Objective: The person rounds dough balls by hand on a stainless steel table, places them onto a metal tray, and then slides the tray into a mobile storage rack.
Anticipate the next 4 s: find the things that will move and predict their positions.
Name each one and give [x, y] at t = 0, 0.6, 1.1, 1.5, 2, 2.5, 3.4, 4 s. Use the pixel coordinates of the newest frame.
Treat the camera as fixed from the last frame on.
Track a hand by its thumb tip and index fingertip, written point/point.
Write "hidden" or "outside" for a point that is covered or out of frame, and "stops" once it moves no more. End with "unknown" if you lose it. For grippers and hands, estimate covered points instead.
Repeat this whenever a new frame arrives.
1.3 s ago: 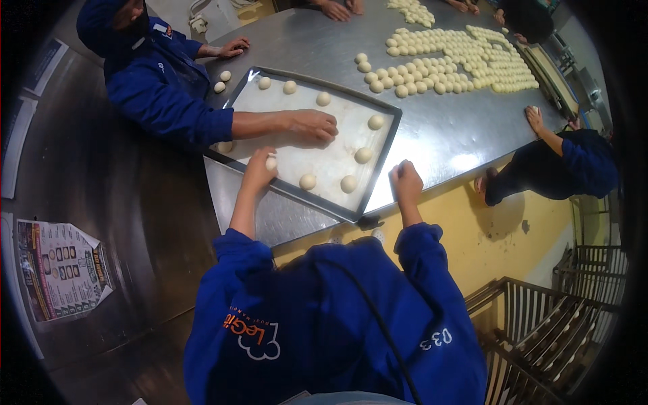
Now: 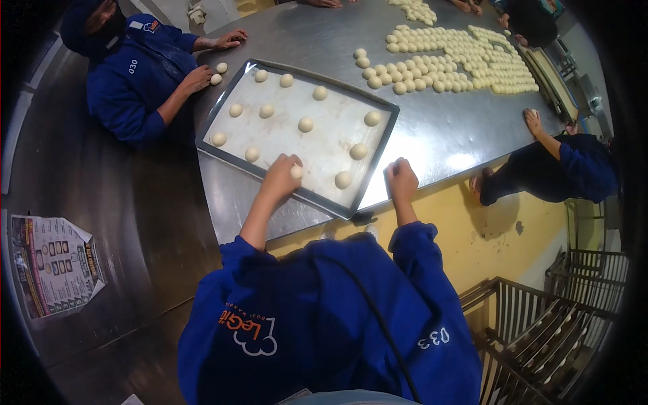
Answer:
metal baking tray: [298, 136] [298, 136] [296, 135] [286, 154] [288, 162] [280, 182] [295, 199] [325, 237]
round dough ball: [297, 172] [251, 198] stops
left hand: [296, 179]/[299, 165] [336, 194]/[336, 175] [310, 208]/[306, 201] [260, 227]/[251, 226] [243, 253]/[237, 249] [285, 265]/[287, 264] [286, 286]/[277, 279] [303, 335]/[290, 318]
right hand: [392, 163]/[396, 169] [360, 150]/[363, 139] [377, 128]/[375, 118] [370, 151]/[371, 144] [367, 189]/[371, 184] [362, 198]/[361, 201] [332, 249]/[318, 235] [425, 212]/[412, 211]

